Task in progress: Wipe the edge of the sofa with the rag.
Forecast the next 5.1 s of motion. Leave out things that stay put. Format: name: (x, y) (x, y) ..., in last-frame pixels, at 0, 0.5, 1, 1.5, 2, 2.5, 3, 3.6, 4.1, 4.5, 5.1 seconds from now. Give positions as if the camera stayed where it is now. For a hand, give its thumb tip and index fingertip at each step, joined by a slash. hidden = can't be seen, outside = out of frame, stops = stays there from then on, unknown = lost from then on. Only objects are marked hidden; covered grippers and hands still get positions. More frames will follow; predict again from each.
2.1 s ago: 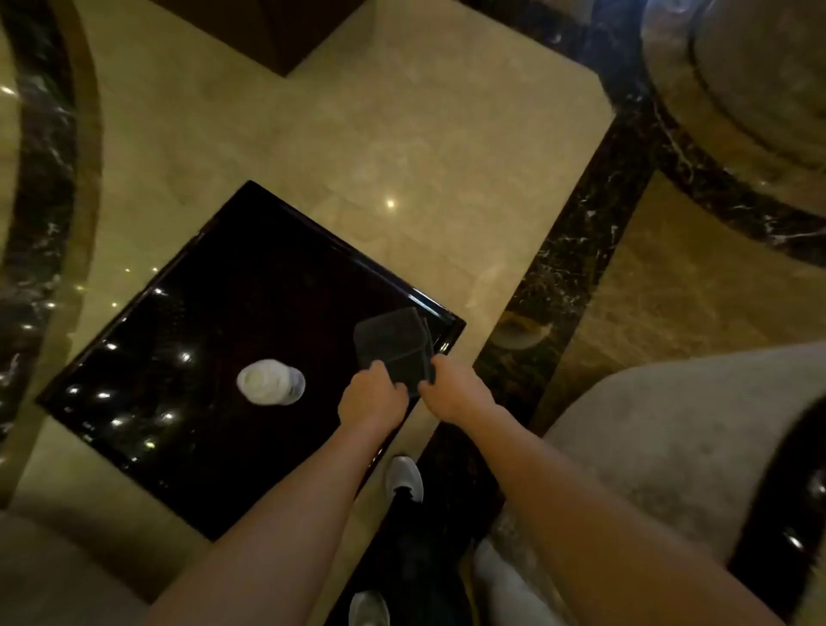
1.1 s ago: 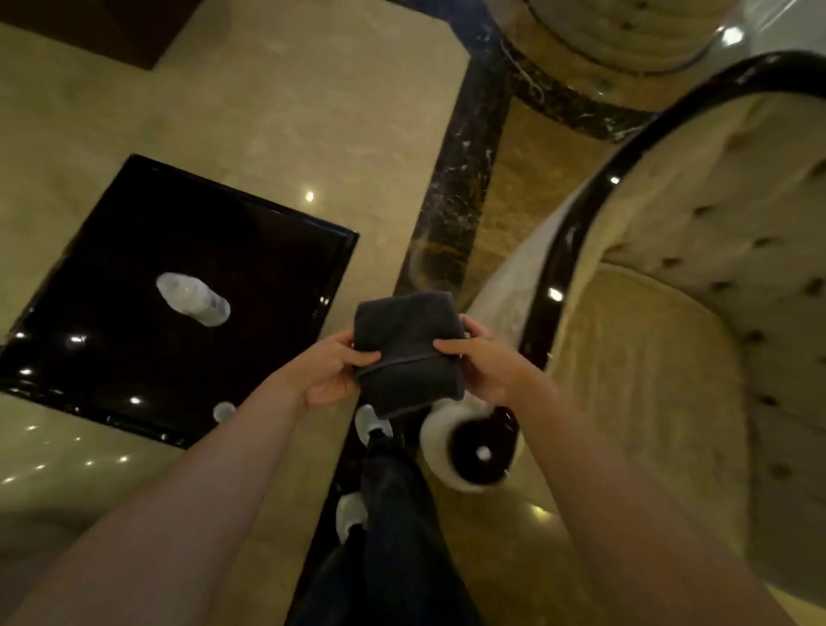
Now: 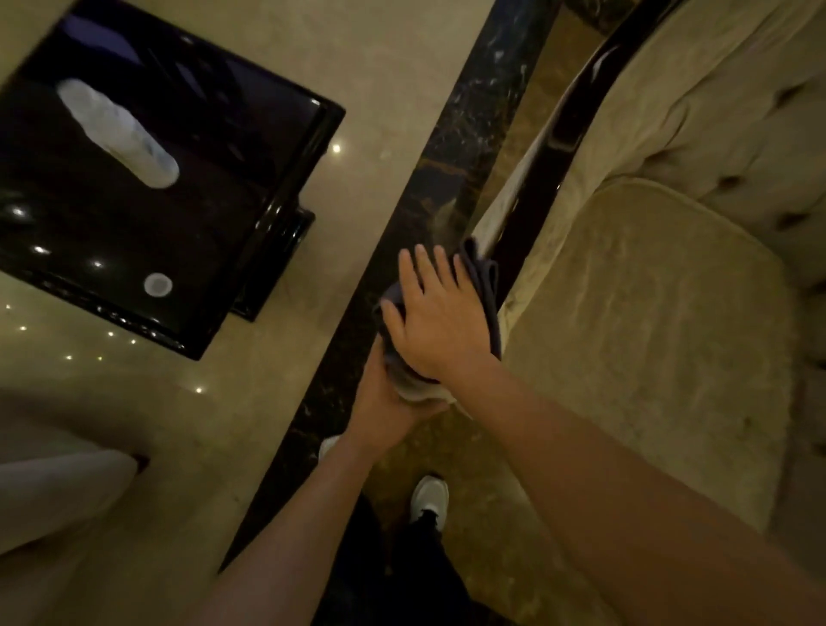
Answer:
dark gray rag: (441, 310) (438, 332) (495, 288) (553, 167) (635, 38) outside outside outside outside outside outside
left hand: (435, 397)/(421, 343) (416, 378)/(414, 344) (502, 356)/(440, 287) (568, 220)/(499, 158) (620, 83)/(575, 9) outside outside outside outside outside outside
right hand: (387, 301)/(407, 257) (395, 335)/(409, 292) (463, 309)/(463, 285) (534, 176)/(519, 157) (622, 32)/(610, 23) outside outside outside outside outside outside

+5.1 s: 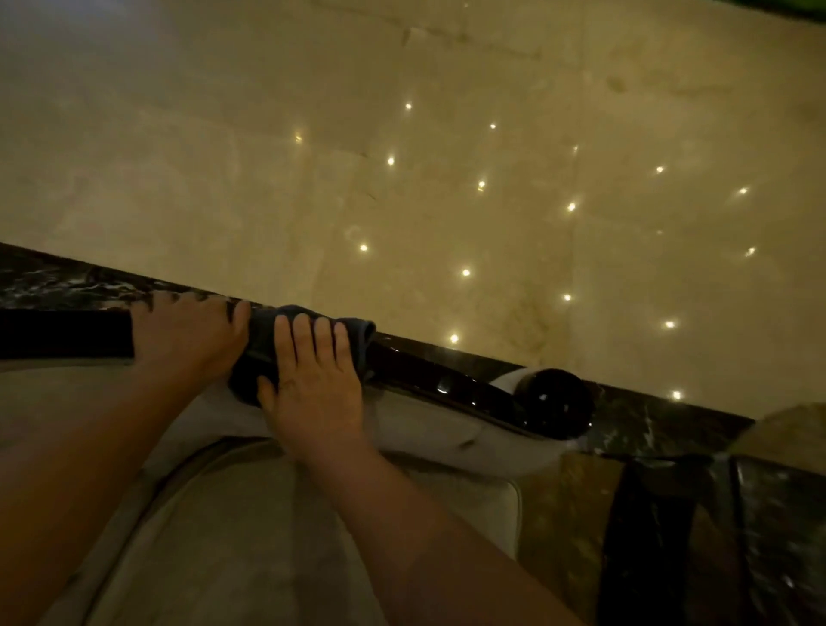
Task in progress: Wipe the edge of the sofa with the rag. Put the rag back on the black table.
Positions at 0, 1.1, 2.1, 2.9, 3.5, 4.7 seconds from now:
dark gray rag: (303, 354) (539, 436) (543, 426) (546, 366) (608, 514) hidden
left hand: (243, 305)/(210, 315) (439, 323)/(401, 351) (447, 323)/(412, 355) (443, 323)/(411, 356) (460, 348)/(428, 352) unknown
right hand: (262, 374)/(284, 314) (520, 450)/(545, 406) (557, 415)/(598, 423) (559, 334)/(565, 351) (599, 446)/(580, 469) unknown

